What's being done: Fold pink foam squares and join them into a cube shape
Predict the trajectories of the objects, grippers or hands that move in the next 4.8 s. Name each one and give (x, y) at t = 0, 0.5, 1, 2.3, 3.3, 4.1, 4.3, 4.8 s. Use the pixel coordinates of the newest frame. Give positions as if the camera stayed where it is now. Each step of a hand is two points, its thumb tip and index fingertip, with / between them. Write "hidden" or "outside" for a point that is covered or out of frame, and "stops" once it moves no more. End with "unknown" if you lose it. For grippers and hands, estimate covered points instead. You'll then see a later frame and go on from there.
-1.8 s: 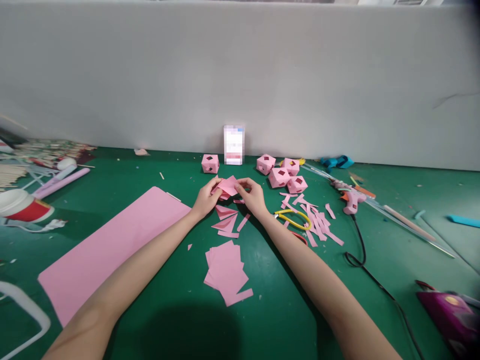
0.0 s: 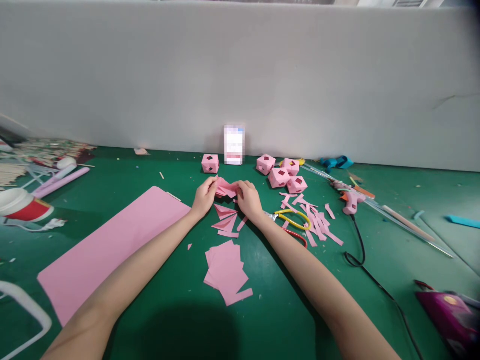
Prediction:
bunch of folded pink foam pieces: (226, 188) (224, 190) (221, 187) (220, 187) (220, 187) (220, 187) (220, 187) (217, 185)
pile of folded pink foam triangles: (226, 218) (226, 218) (226, 218) (223, 219) (222, 219) (220, 216) (220, 214) (227, 197)
left hand: (217, 182)/(221, 183) (223, 190)/(227, 184) (216, 189)/(220, 181) (215, 188)/(220, 181) (216, 189)/(220, 184) (216, 189)/(220, 184) stops
right hand: (240, 190)/(231, 187) (234, 190)/(232, 182) (234, 206)/(227, 207) (221, 211)/(219, 208) (222, 222)/(217, 211) (218, 220)/(213, 210) (219, 212)/(217, 208) (225, 194)/(232, 201)

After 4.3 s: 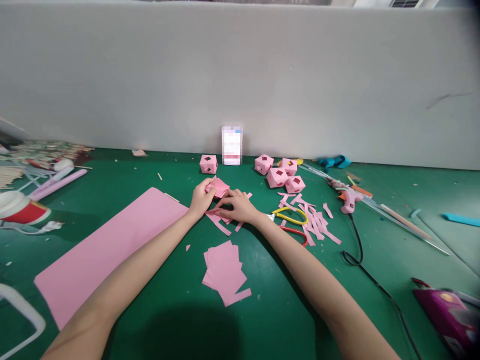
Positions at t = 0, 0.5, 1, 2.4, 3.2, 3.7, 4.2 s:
pile of folded pink foam triangles: (218, 214) (225, 197) (231, 193) (232, 199) (230, 202) stops
right hand: (217, 212)/(216, 209) (223, 194)/(230, 201) (228, 189)/(232, 194) (229, 190)/(230, 188) (229, 193)/(225, 192) (217, 207)/(220, 197) (220, 209)/(217, 201)

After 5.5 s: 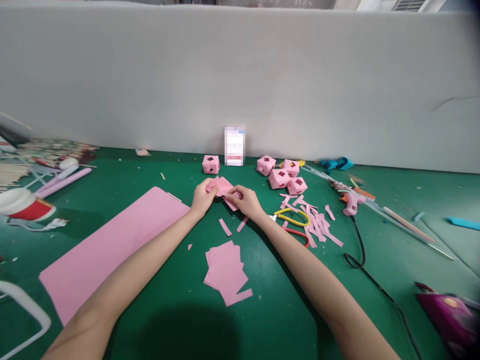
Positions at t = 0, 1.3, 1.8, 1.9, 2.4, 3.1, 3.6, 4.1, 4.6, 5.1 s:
left hand: (219, 186)/(218, 187) (228, 191)/(228, 190) (228, 189)/(230, 190) (228, 190)/(230, 190) (225, 193)/(230, 189) (229, 192)/(229, 189) (220, 185)/(220, 185) stops
right hand: (226, 195)/(228, 197) (228, 193)/(232, 186) (228, 194)/(231, 184) (228, 195)/(231, 184) (236, 196)/(231, 184) (232, 193)/(232, 187) (231, 189)/(231, 179) (225, 194)/(227, 179) (226, 193)/(230, 174) (227, 193)/(228, 178)

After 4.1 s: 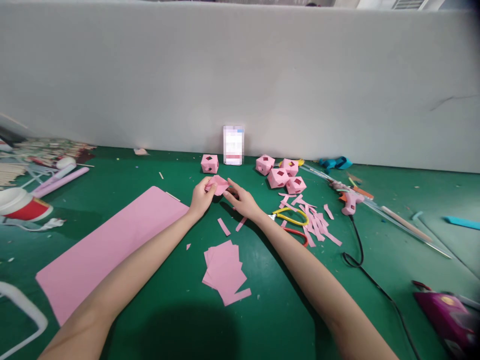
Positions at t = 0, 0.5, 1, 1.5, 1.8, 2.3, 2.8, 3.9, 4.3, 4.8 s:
bunch of folded pink foam pieces: (218, 185) (219, 185) (219, 186) (221, 188) (221, 188) (221, 188) (221, 188) (221, 191) stops

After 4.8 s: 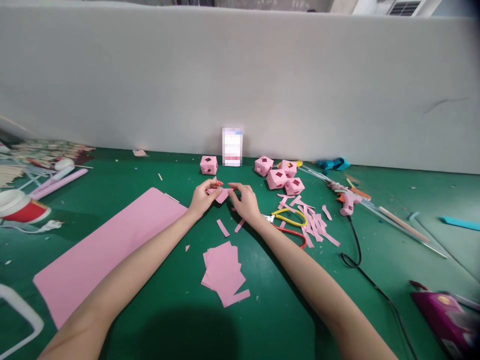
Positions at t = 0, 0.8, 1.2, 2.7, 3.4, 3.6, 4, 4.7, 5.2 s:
bunch of folded pink foam pieces: (221, 195) (219, 197) (220, 198) (220, 198) (220, 198) (220, 198) (220, 198) (220, 198) (212, 182)
stack of pink foam squares: (223, 272) (223, 272) (223, 272) (223, 271) (224, 252) stops
single pink foam square: hidden hidden hidden hidden hidden hidden hidden (226, 238) (227, 205)
left hand: (223, 188)/(221, 185) (213, 191)/(220, 186) (216, 191)/(223, 189) (212, 193)/(223, 191) (211, 193)/(223, 191) (212, 193)/(223, 191) (212, 193)/(223, 191) (212, 193)/(223, 191) (222, 191)/(228, 188)
right hand: (230, 191)/(228, 185) (242, 200)/(231, 190) (237, 197)/(232, 190) (214, 250)/(216, 205) (220, 233)/(218, 222) (217, 237)/(219, 223) (219, 254)/(215, 229) (215, 221)/(218, 227) (225, 191)/(228, 196)

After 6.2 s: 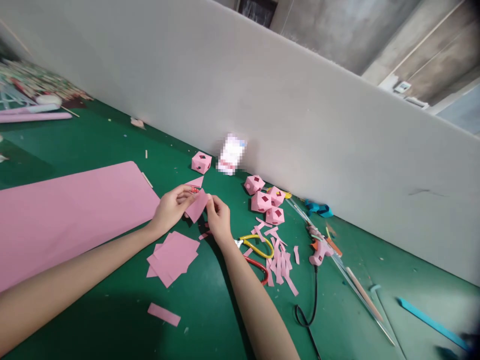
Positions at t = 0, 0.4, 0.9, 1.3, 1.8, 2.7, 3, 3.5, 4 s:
right hand: (208, 195)/(199, 201) (196, 201)/(198, 202) (207, 195)/(205, 198) (205, 196)/(204, 198) (207, 195)/(207, 201) (205, 197)/(204, 195) (204, 197)/(204, 199) (208, 195)/(206, 203) (205, 197)/(203, 201)

